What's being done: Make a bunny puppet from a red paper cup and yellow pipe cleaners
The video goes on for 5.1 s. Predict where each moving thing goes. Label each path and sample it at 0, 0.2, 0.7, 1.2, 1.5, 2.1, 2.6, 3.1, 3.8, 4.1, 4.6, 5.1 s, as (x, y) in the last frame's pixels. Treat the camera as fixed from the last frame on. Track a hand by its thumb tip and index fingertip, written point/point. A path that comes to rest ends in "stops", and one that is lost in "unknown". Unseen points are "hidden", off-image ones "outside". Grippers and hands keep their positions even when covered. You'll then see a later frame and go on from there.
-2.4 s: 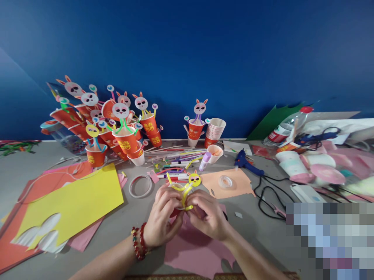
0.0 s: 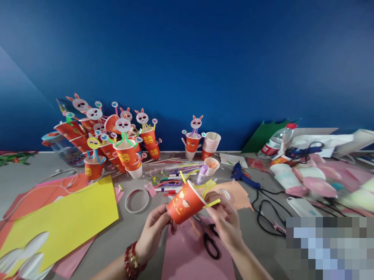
red paper cup with yellow pipe cleaners: (186, 204) (185, 203) (185, 208) (182, 230) (181, 231) (183, 226) (181, 228) (182, 226) (183, 221) (183, 214) (183, 207) (184, 203)
left hand: (173, 210)/(175, 220) (173, 209)/(176, 215) (175, 214)/(179, 215) (172, 223)/(174, 223) (172, 221)/(180, 220) (175, 222)/(180, 221) (173, 218)/(178, 217) (175, 218)/(181, 216) (176, 219)/(178, 221) (175, 215)/(178, 217) (173, 210)/(176, 212) (174, 211)/(174, 212)
right hand: (208, 204)/(208, 208) (207, 206)/(207, 209) (208, 218)/(208, 220) (205, 243)/(201, 243) (205, 241)/(200, 244) (204, 241)/(199, 241) (202, 242)/(199, 243) (203, 240)/(200, 241) (210, 235)/(204, 235) (209, 223)/(210, 229) (208, 215)/(207, 220) (207, 211)/(205, 213)

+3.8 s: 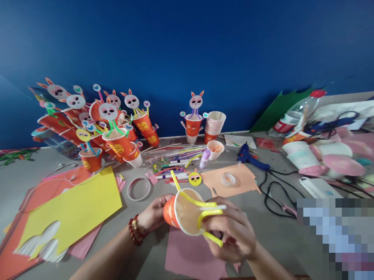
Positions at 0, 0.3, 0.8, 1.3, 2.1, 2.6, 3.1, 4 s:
red paper cup with yellow pipe cleaners: (183, 212) (183, 204) (183, 197) (184, 194) (185, 195) (185, 195) (185, 192) (184, 192)
left hand: (176, 209)/(180, 209) (175, 205)/(179, 206) (172, 200)/(177, 201) (174, 200)/(174, 201) (170, 204)/(170, 207) (169, 204)/(171, 207) (170, 203)/(174, 204) (170, 202)/(173, 203)
right hand: (211, 228)/(204, 231) (210, 216)/(211, 225) (210, 207)/(208, 213) (209, 203)/(206, 206) (209, 197)/(209, 201) (208, 196)/(209, 199) (209, 194)/(209, 198) (208, 194)/(207, 196)

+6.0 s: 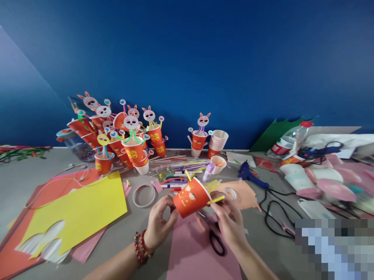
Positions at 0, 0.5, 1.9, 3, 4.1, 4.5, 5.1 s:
red paper cup with yellow pipe cleaners: (191, 198) (191, 199) (189, 205) (189, 202) (186, 212) (182, 208) (183, 207)
right hand: (211, 202)/(210, 201) (214, 203)/(212, 206) (210, 212)/(210, 218) (212, 208)/(211, 209) (207, 223)/(203, 212) (219, 207)/(216, 208) (199, 235)/(200, 237)

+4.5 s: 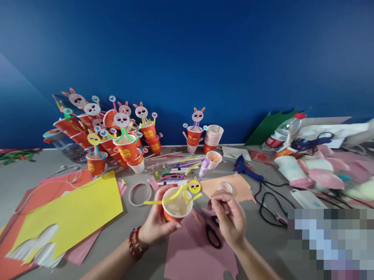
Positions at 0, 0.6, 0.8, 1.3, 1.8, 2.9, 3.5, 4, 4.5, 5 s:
red paper cup with yellow pipe cleaners: (177, 205) (179, 204) (181, 205) (188, 208) (187, 208) (186, 208) (187, 211) (186, 209) (187, 210) (184, 207)
blue hot glue gun: (245, 169) (245, 169) (245, 169) (245, 169) (245, 169) (245, 169) (245, 169) (243, 166) (260, 164) (257, 213)
left hand: (180, 227)/(173, 189) (180, 222)/(176, 191) (185, 226)/(174, 190) (180, 223)/(183, 208) (180, 224)/(183, 213) (179, 224)/(182, 220) (179, 221)/(181, 216) (178, 219)/(179, 217) (180, 222)/(180, 217) (180, 223)/(180, 215)
right hand: (214, 202)/(211, 204) (195, 232)/(195, 233) (191, 225)/(186, 214) (196, 216)/(195, 217) (196, 219)/(195, 220) (197, 220)/(192, 213) (254, 176)/(250, 167) (248, 173)/(246, 166) (253, 160)/(251, 163) (250, 215)/(239, 212)

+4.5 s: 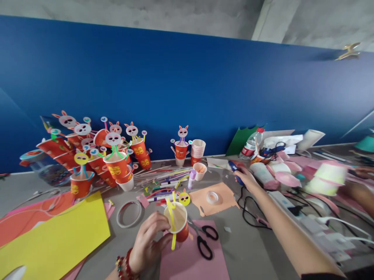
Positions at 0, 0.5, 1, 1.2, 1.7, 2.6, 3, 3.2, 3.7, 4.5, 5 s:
red paper cup with yellow pipe cleaners: (177, 221) (174, 218) (175, 216) (176, 215) stops
blue hot glue gun: (236, 171) (229, 210) (212, 230) (204, 239) (203, 238) (203, 239) (204, 240) (204, 240) (203, 240) (208, 233) (226, 171)
right hand: (232, 169)/(231, 171) (230, 217)/(223, 217) unknown

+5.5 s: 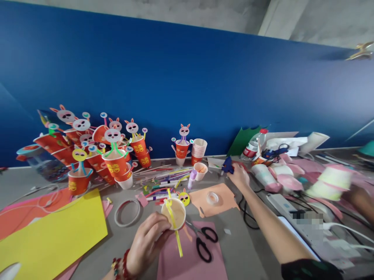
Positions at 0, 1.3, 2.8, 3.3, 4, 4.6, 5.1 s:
red paper cup with yellow pipe cleaners: (174, 215) (174, 216) (174, 217) (173, 217) (175, 217) (178, 218) (177, 223)
blue hot glue gun: (228, 166) (228, 177) (225, 180) stops
left hand: (168, 230)/(173, 228) (169, 230)/(173, 228) (172, 230)/(174, 228) (173, 232)/(175, 229) (174, 235)/(176, 233) (174, 237)/(180, 231) (166, 222)/(170, 216)
right hand: (228, 172)/(230, 168) (230, 183)/(229, 177) (182, 231)/(179, 230) (180, 231)/(182, 232) (179, 235)/(182, 235) (182, 234)/(187, 237) (181, 237)/(185, 242)

